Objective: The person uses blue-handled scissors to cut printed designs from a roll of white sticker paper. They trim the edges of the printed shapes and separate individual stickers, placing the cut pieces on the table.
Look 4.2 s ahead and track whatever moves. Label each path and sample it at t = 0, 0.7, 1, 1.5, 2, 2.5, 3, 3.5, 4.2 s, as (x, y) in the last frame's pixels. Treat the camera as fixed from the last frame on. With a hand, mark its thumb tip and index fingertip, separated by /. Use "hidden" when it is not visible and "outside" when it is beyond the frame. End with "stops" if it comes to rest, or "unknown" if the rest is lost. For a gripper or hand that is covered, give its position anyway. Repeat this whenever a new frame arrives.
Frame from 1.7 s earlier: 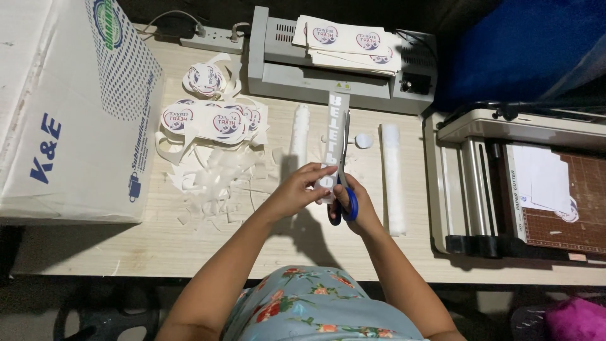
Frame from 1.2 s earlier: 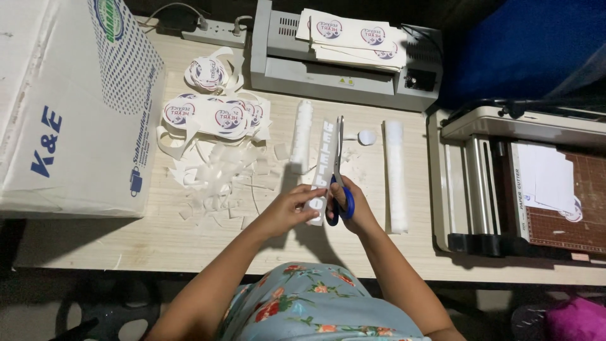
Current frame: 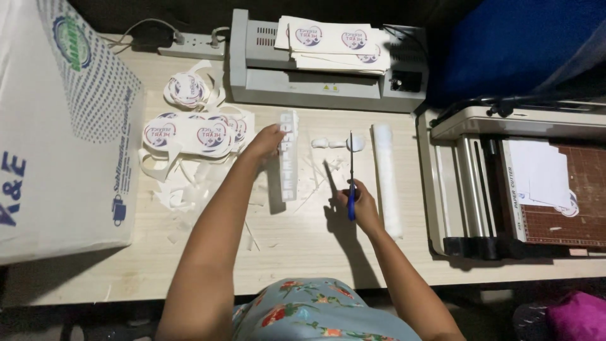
blue-handled scissors: (351, 180) (355, 183) (356, 179) (316, 168) (303, 192) (397, 187) (398, 191) (406, 192) (360, 192)
wide translucent sticker strip with white letters: (386, 180) (386, 180) (386, 180) (386, 180) (386, 180) (388, 179) (384, 184) (389, 185) (339, 236)
thin white paper trimmings: (311, 185) (311, 185) (318, 180) (266, 212) (251, 198) (241, 193) (241, 193) (240, 191) (209, 208)
left hand: (286, 132)/(290, 134) (312, 151)/(299, 133) (326, 196)/(316, 175) (273, 239)/(270, 220) (284, 202)/(272, 181) (268, 214)/(257, 195) (297, 198)/(290, 178) (266, 205)/(259, 190) (334, 194)/(342, 196)
right hand: (339, 195)/(353, 179) (341, 195)/(356, 182) (342, 193)/(356, 180) (324, 185)/(323, 161) (294, 209)/(307, 189) (393, 204)/(402, 188) (389, 203)/(402, 192) (388, 199)/(404, 193) (344, 213)/(352, 190)

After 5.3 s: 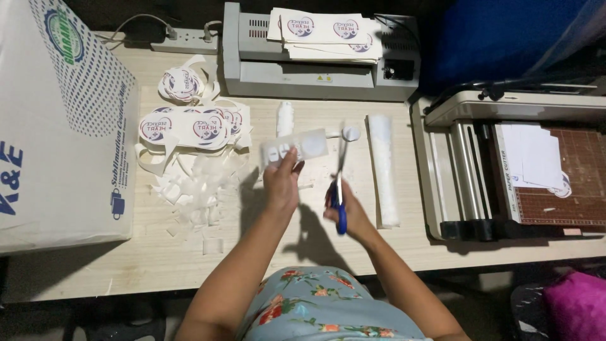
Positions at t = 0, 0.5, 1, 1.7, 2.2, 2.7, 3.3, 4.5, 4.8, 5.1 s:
blue-handled scissors: (339, 182) (313, 191) (313, 191) (315, 190) (327, 194) (368, 145) (344, 136) (327, 179) stops
wide translucent sticker strip with white letters: (292, 149) (274, 154) (275, 154) (283, 159) (269, 156) (275, 174) (258, 183) stops
small sticker piece with white circle: hidden hidden hidden hidden hidden (335, 158) (326, 168) (312, 144) stops
left hand: (291, 152)/(293, 151) (297, 152)/(300, 149) (297, 152)/(301, 148) (302, 157)/(305, 154) (287, 149)/(284, 143) (314, 167)/(318, 169) (325, 168)/(318, 165) (308, 146)/(313, 148) stops
right hand: (321, 214)/(332, 176) (319, 232)/(302, 192) (311, 227)/(303, 194) (305, 221)/(306, 196) (328, 222)/(317, 198) (346, 158)/(360, 144) (331, 163)/(336, 135) (327, 236)/(311, 175) (329, 232)/(313, 179) (331, 235)/(313, 181)

